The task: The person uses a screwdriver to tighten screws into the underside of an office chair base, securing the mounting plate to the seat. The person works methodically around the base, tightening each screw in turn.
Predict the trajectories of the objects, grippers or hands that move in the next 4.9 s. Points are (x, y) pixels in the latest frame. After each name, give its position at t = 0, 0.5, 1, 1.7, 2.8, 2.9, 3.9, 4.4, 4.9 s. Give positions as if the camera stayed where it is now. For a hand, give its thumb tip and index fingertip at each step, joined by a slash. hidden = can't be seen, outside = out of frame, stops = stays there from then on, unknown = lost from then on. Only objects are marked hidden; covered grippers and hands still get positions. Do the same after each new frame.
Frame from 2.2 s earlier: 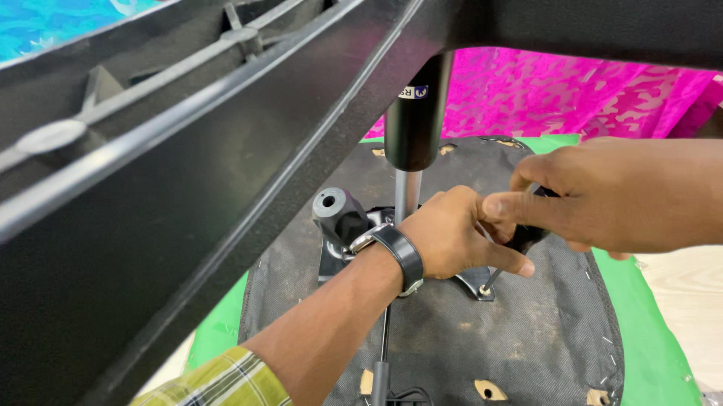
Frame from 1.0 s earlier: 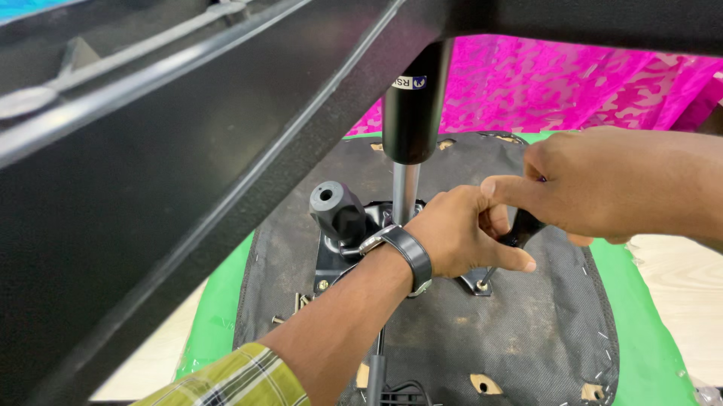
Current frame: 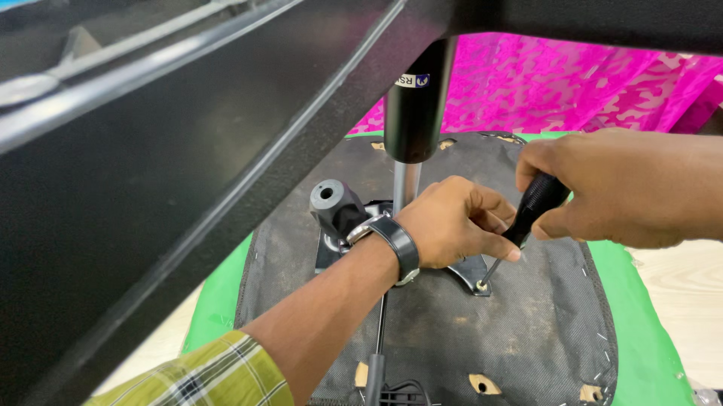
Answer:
left hand: (515, 259)/(516, 227) (537, 249)/(505, 227) (518, 258)/(517, 238) (509, 253)/(509, 254) (497, 264)/(506, 235) (496, 260)/(523, 238) (521, 265)/(527, 245) (515, 267)/(516, 232) (533, 265)/(490, 239)
right hand: (534, 234)/(547, 198) (515, 202)/(524, 192) (523, 218)/(541, 174) (532, 222)/(536, 192) (537, 218)/(539, 184) (545, 226)/(525, 176) (511, 207)/(545, 193) (533, 208)/(537, 201) (503, 177)/(556, 189)

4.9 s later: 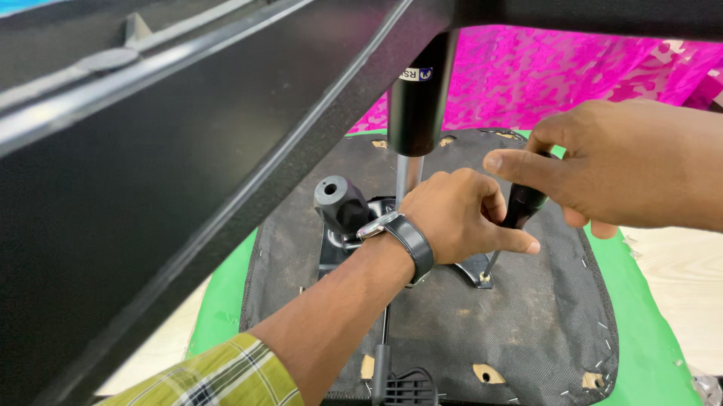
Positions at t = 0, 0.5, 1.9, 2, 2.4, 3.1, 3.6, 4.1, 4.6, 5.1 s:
black-handled screwdriver: (519, 213) (522, 215) (523, 214) (525, 219) (525, 212) (530, 225) (524, 217) (522, 219) (525, 224) (519, 222)
left hand: (530, 256)/(488, 232) (519, 246)/(532, 229) (545, 260)/(496, 228) (539, 266)/(496, 229) (478, 294)/(475, 270) (492, 291)/(479, 274) (484, 286)/(480, 277) (497, 297)/(468, 278) (489, 288)/(474, 278) (492, 297)/(463, 278)
right hand: (499, 169)/(552, 180) (537, 201)/(543, 170) (508, 177)/(554, 196) (510, 189)/(559, 199) (540, 212)/(540, 184) (529, 207)/(552, 199) (522, 197)/(542, 193) (516, 195)/(542, 190) (517, 212)/(561, 204) (522, 222)/(538, 202)

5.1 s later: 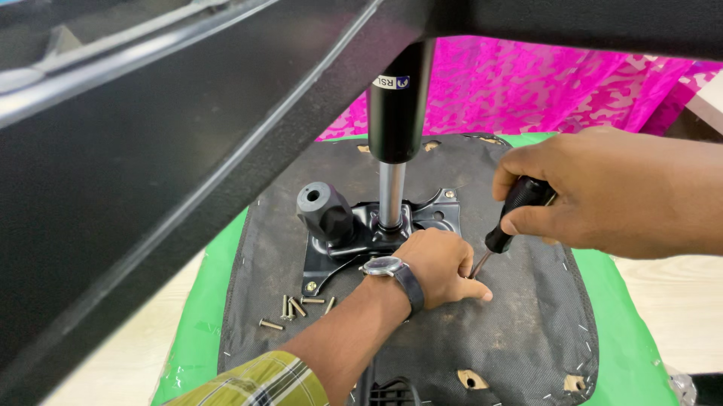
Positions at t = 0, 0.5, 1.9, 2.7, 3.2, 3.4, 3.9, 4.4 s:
left hand: (481, 301)/(452, 283) (471, 289)/(469, 282) (472, 294)/(469, 287) (469, 290)/(466, 287) (485, 303)/(452, 280) (479, 295)/(453, 286) (471, 288)/(470, 284) (479, 295)/(456, 282)
right hand: (508, 226)/(523, 207) (510, 230)/(520, 208) (517, 236)/(521, 208) (496, 208)/(525, 216) (510, 224)/(536, 207) (473, 197)/(547, 220) (533, 233)/(516, 209) (489, 204)/(540, 207)

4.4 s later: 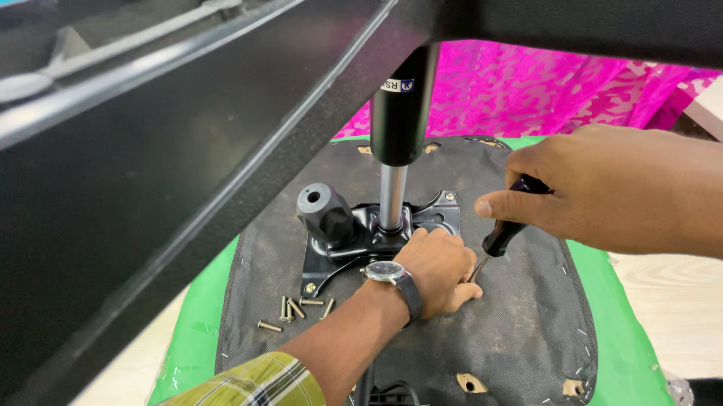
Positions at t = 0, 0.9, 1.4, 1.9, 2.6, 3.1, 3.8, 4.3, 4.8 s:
right hand: (493, 209)/(544, 213) (527, 232)/(515, 211) (510, 230)/(520, 215) (507, 229)/(519, 215) (501, 227)/(519, 215) (503, 231)/(523, 222) (505, 235)/(517, 220) (501, 232)/(513, 224) (510, 232)/(523, 215)

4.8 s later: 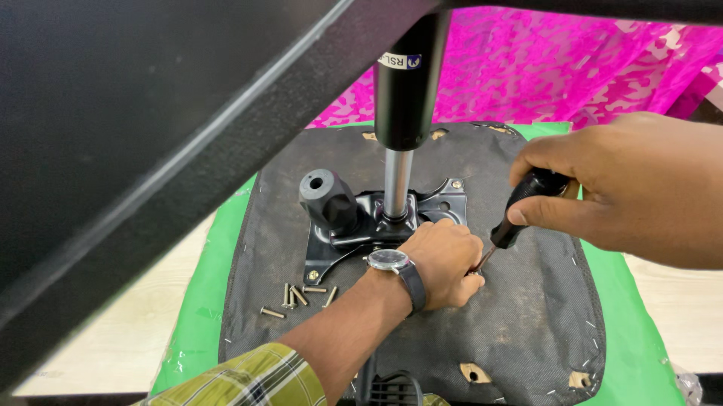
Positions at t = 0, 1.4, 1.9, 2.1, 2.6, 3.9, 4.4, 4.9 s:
black-handled screwdriver: (513, 223) (520, 225) (522, 221) (522, 221) (529, 215) (517, 227) (521, 222) (526, 221)
left hand: (482, 286)/(462, 274) (477, 285)/(467, 264) (480, 282)/(470, 262) (471, 281)/(471, 267) (485, 289)/(466, 264) (492, 295)/(466, 265) (473, 286)/(477, 276) (482, 283)/(470, 275)
right hand: (522, 222)/(536, 205) (523, 219)/(543, 203) (550, 226)/(534, 198) (544, 228)/(533, 200) (523, 168)/(576, 205) (506, 199)/(537, 215) (522, 222)/(501, 198) (521, 193)/(568, 198)

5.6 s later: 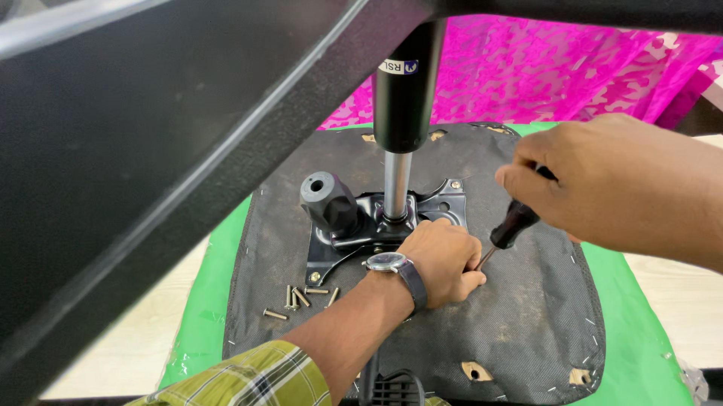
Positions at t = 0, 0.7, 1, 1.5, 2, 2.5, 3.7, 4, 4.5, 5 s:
black-handled screwdriver: (513, 222) (508, 228) (517, 224) (507, 208) (513, 215) (508, 210) (520, 226) (522, 225) (509, 213) (520, 218)
left hand: (484, 283)/(465, 275) (504, 304)/(474, 265) (530, 276)/(482, 246) (518, 259)/(488, 243) (515, 253)/(487, 241) (506, 248)/(497, 228) (525, 254)/(510, 228) (518, 258)/(518, 225) (517, 258)/(502, 220) (533, 258)/(503, 237)
right hand: (510, 188)/(546, 199) (498, 191)/(579, 225) (506, 172)/(606, 234) (528, 181)/(519, 166) (509, 199)/(513, 171) (533, 205)/(514, 185) (524, 203)/(560, 197) (557, 217)/(526, 194) (516, 197)/(506, 167) (519, 192)/(533, 173)

